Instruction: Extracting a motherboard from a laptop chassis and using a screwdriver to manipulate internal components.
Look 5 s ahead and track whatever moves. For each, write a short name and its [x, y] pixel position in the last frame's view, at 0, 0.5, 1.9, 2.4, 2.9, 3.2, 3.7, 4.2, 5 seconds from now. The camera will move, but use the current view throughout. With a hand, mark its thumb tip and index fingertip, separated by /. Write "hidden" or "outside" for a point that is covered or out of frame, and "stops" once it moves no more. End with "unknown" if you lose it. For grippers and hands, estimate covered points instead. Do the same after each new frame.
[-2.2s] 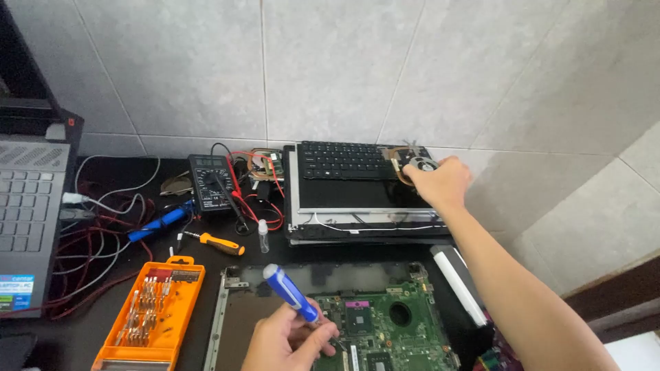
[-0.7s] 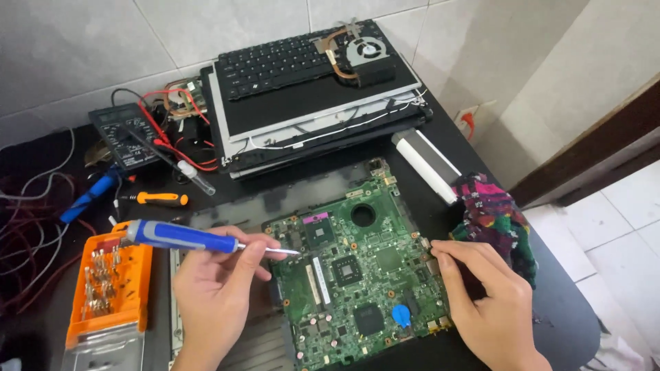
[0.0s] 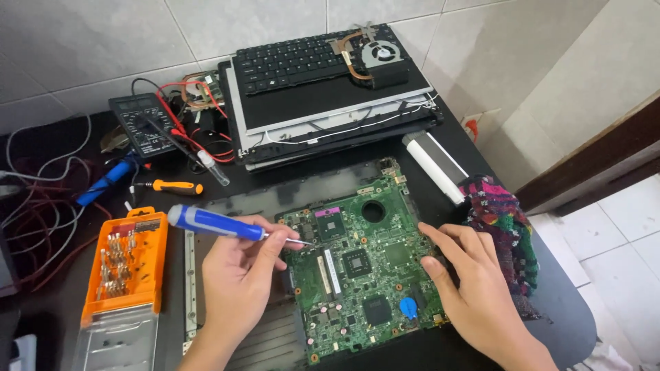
blue and grey screwdriver: [237, 229] [235, 227] [245, 225] outside [179, 253] [208, 216] [233, 205] [228, 197] [283, 253]
green laptop motherboard: [366, 266] [366, 266] [402, 264] [402, 287] [322, 181] [319, 185] [341, 191] [340, 192] [308, 203]
left hand: [282, 236]/[278, 229] [274, 232]/[272, 225] [273, 249]/[288, 247] [333, 339]/[336, 308] [259, 220]/[255, 253] [269, 200]/[262, 214] [276, 208]/[279, 210] [259, 206]/[268, 197] [296, 269]/[305, 273]
right hand: [427, 259]/[422, 227] [415, 238]/[415, 228] [441, 210]/[433, 174] [449, 186]/[392, 171] [418, 190]/[416, 166] [379, 184]/[395, 158] [390, 181]/[400, 160] [386, 181]/[397, 164] [305, 235]/[279, 152]

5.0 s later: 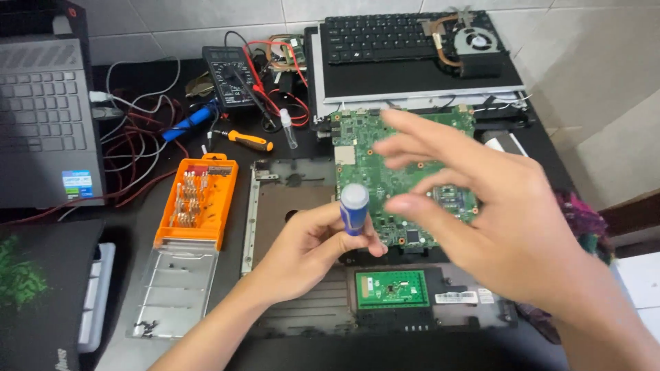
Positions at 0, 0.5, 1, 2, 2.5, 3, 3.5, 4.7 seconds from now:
blue and grey screwdriver: [354, 218] [348, 209] [349, 211] [355, 232] [351, 233] [353, 237] [356, 234] [348, 231]
left hand: [365, 236]/[371, 242] [358, 233]/[371, 236] [354, 233]/[369, 240] [363, 244]/[368, 248] [362, 249]/[365, 245] [367, 251]/[358, 244] [361, 243]/[371, 240] [366, 251]/[362, 248]
right hand: [393, 203]/[389, 114] [346, 218]/[332, 194] [346, 217]/[332, 193] [369, 233]/[316, 202] [378, 212]/[317, 216] [341, 275]/[308, 226] [362, 241]/[307, 209] [349, 249]/[324, 202]

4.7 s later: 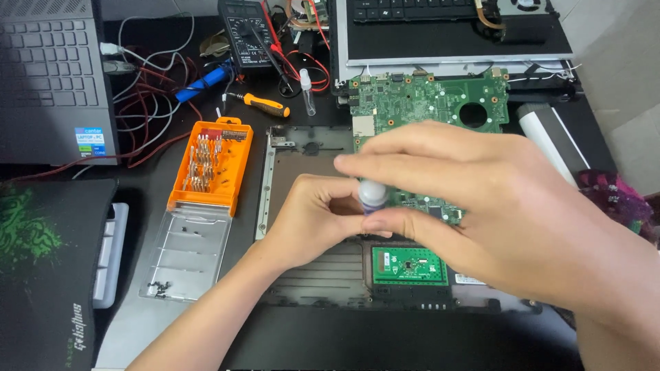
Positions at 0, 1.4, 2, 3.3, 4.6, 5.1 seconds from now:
blue and grey screwdriver: [372, 203] [381, 198] [382, 197] [382, 197] [360, 176] [367, 182]
left hand: [389, 226]/[384, 222] [381, 212]/[396, 228] [390, 221]/[385, 225] [385, 219]/[402, 223] [380, 216]/[370, 207] [385, 221]/[377, 221]
right hand: [376, 221]/[352, 167] [399, 194]/[357, 164] [380, 217]/[345, 168] [398, 199]/[340, 165] [403, 157]/[364, 110] [376, 209]/[360, 164]

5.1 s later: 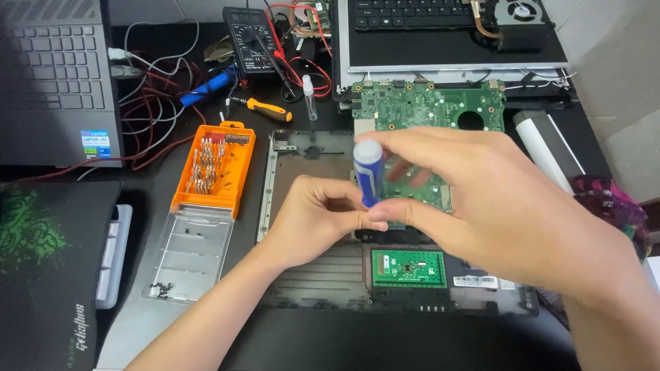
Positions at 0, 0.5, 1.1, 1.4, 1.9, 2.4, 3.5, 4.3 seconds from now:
blue and grey screwdriver: [369, 185] [374, 187] [388, 210] [382, 213] [390, 205] [379, 196] stops
left hand: [386, 223]/[379, 223] [387, 224]/[382, 221] [389, 231]/[385, 227] [396, 229]/[390, 231] [379, 221]/[380, 224] [376, 216]/[391, 215] [385, 227]/[374, 221] [386, 228]/[375, 222]
right hand: [378, 211]/[363, 168] [374, 191]/[358, 146] [395, 242]/[366, 189] [385, 217]/[355, 203] [371, 230]/[361, 169] [390, 190]/[349, 157] [384, 200]/[354, 166] [385, 199]/[356, 168]

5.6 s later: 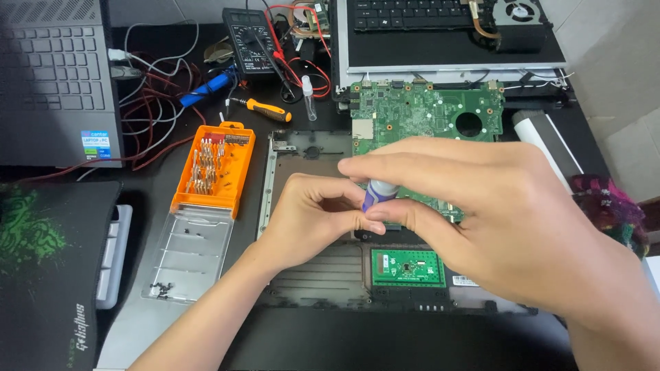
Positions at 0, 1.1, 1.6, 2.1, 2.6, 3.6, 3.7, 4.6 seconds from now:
blue and grey screwdriver: [375, 197] [339, 165] [333, 165] [311, 134] [375, 182] [432, 182] [432, 182] [427, 214]
left hand: [385, 226]/[375, 224] [367, 214]/[357, 200] [365, 209]/[354, 199] [350, 177]/[338, 167] [390, 217]/[386, 212] [423, 214]/[429, 221] [423, 216]/[429, 222] [418, 221]/[427, 225]
right hand: [382, 201]/[353, 171] [385, 202]/[369, 174] [350, 228]/[384, 237] [336, 267]/[347, 263] [400, 193]/[386, 109] [431, 187]/[418, 163] [429, 190]/[418, 161] [437, 218]/[390, 209]

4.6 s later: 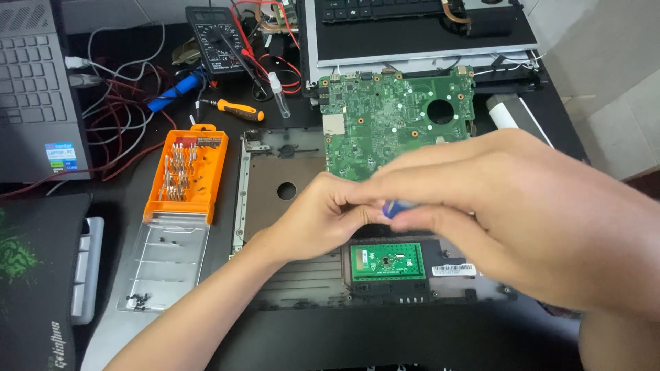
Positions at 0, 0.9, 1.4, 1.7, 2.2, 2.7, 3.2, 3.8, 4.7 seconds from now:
blue and grey screwdriver: [393, 208] [400, 203] [398, 197] [393, 198] [397, 183] [389, 189] [390, 190] [398, 190] [391, 189]
left hand: [390, 215]/[399, 218] [400, 217]/[390, 213] [392, 213]/[400, 221] [397, 218]/[374, 220] [395, 209]/[400, 216] [396, 216]/[392, 214] [400, 223]/[379, 222] [395, 214]/[395, 221] [400, 214]/[387, 218]
right hand: [393, 214]/[348, 207] [387, 230]/[354, 195] [407, 210]/[362, 186] [385, 231]/[359, 191] [400, 191]/[366, 155] [402, 175]/[369, 182] [391, 199]/[360, 176] [408, 214]/[361, 164] [405, 214]/[365, 157]

